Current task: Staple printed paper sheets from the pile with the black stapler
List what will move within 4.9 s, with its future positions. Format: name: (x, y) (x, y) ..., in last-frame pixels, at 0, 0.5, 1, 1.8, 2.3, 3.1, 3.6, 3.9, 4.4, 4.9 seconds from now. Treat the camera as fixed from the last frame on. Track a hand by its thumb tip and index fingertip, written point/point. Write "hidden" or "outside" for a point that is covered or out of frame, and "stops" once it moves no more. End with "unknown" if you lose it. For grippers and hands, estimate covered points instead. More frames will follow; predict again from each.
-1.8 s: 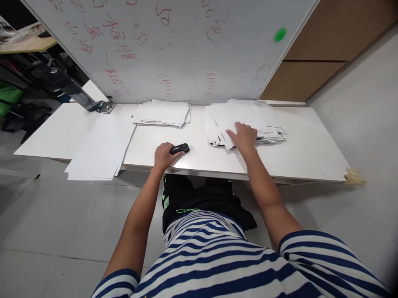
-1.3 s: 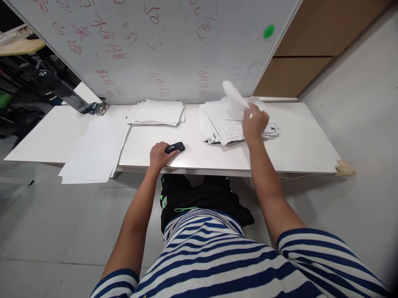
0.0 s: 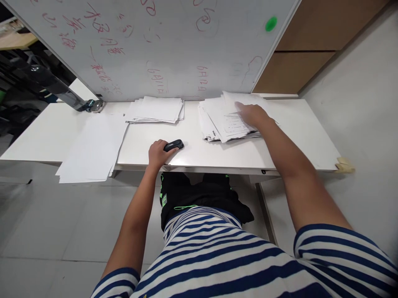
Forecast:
black stapler: (173, 146) (173, 146) (166, 141) (157, 150) (157, 150) (169, 144) (169, 145) (169, 145) (172, 144) (164, 150)
plain white paper set: (239, 105) (238, 107) (202, 112) (187, 147) (178, 132) (200, 150) (201, 150) (196, 154) stops
left hand: (177, 148)/(169, 148) (177, 148)/(169, 148) (173, 143)/(162, 135) (182, 143)/(181, 140) (181, 144)/(181, 140) (171, 145)/(165, 143) (172, 147)/(166, 143) (172, 148)/(167, 144) (174, 129)/(172, 131) (179, 131)/(175, 130)
right hand: (240, 114)/(238, 104) (242, 111)/(239, 102) (218, 118)/(223, 98) (200, 145)/(201, 146) (203, 152)/(204, 145) (221, 148)/(219, 146) (218, 149)/(215, 146) (212, 151)/(209, 149) (212, 151)/(208, 147) (213, 149)/(211, 143)

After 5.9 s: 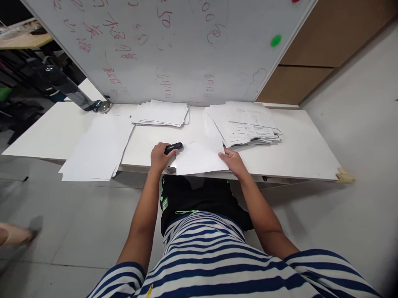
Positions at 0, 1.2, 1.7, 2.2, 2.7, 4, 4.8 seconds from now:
plain white paper set: (200, 156) (208, 147) (167, 108) (168, 111) stops
right hand: (219, 153)/(216, 151) (228, 147)/(227, 146) (184, 107)/(185, 113) unknown

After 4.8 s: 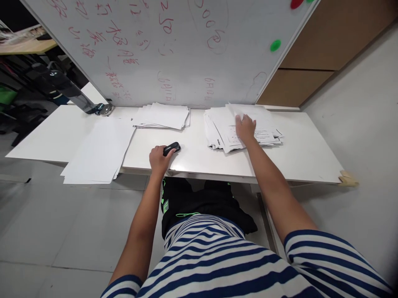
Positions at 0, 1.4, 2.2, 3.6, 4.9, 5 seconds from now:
black stapler: (171, 149) (162, 154) (162, 154) (165, 147) (179, 151) (180, 150)
plain white paper set: (244, 116) (199, 148) (203, 147) (196, 149) (200, 156) (200, 156)
left hand: (172, 150)/(167, 149) (188, 146)/(186, 142) (196, 151)/(196, 148) (167, 148)/(164, 142) (179, 133)/(174, 128) (182, 134)/(176, 127)
right hand: (238, 115)/(237, 117) (210, 152)/(211, 143) (210, 152)/(211, 145) (213, 150)/(214, 153) (215, 149)/(213, 150) (215, 149)/(213, 150)

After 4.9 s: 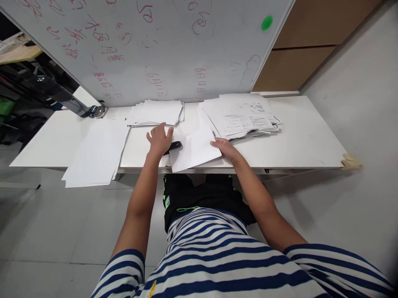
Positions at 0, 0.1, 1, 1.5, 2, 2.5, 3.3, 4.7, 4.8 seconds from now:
plain white paper set: (195, 150) (196, 150) (195, 145) (194, 149) (192, 147) (211, 137) (161, 114) (165, 112) (165, 112)
left hand: (172, 129)/(167, 123) (176, 129)/(169, 123) (183, 135)/(172, 126) (170, 126)/(168, 124) (172, 151)/(168, 145) stops
right hand: (209, 142)/(208, 143) (210, 142)/(209, 143) (210, 148)/(207, 141) (209, 146)/(207, 144) (210, 140)/(216, 146) (230, 132)/(239, 139) (173, 108)/(180, 97) (231, 112)/(234, 110) (231, 113)/(233, 110)

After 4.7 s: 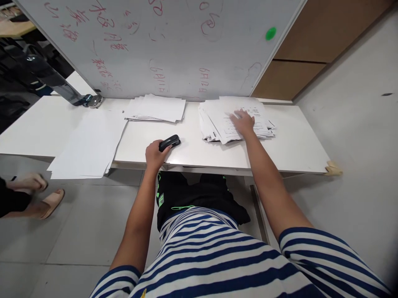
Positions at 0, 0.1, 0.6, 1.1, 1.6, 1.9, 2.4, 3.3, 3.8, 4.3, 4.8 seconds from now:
black stapler: (169, 143) (169, 143) (169, 143) (170, 143) (170, 144) (170, 143) (168, 143) (162, 147) stops
paper set with printed form outline: (241, 113) (241, 113) (240, 113) (239, 111) (239, 113) (238, 114) (228, 104) (201, 149) (202, 140) (199, 139) (189, 150)
left hand: (170, 146)/(164, 143) (170, 146)/(164, 143) (170, 146)/(165, 143) (170, 146)/(165, 143) (170, 146)/(165, 143) (170, 146)/(165, 142) (169, 146)/(163, 141) (182, 145)/(180, 145) (189, 145)/(187, 136) (185, 144)/(184, 143) (187, 147)/(184, 144)
right hand: (231, 115)/(233, 112) (231, 115)/(233, 113) (226, 115)/(229, 115) (226, 114)/(227, 106) (225, 115)/(229, 109) (228, 111)/(228, 108) (233, 109)/(227, 114) unknown

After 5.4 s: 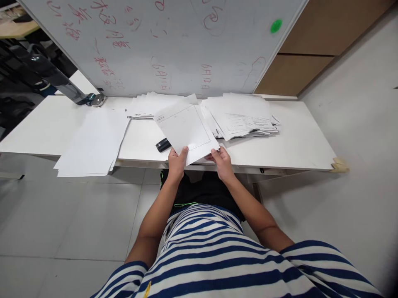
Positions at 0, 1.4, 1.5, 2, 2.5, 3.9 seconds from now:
black stapler: (164, 145) (164, 145) (164, 145) (174, 141) (174, 143) (181, 139)
paper set with printed form outline: (187, 129) (204, 135) (209, 134) (212, 151) (203, 152) (199, 147)
left hand: (186, 145)/(183, 143) (189, 147)/(191, 149) (181, 142)/(183, 143) (178, 143)/(171, 139) (179, 145)/(173, 141) (183, 126)/(180, 126)
right hand: (211, 149)/(210, 145) (214, 154)/(214, 166) (223, 153)/(221, 164) (230, 154)/(227, 154) (218, 148)/(216, 151) (215, 142)/(211, 139)

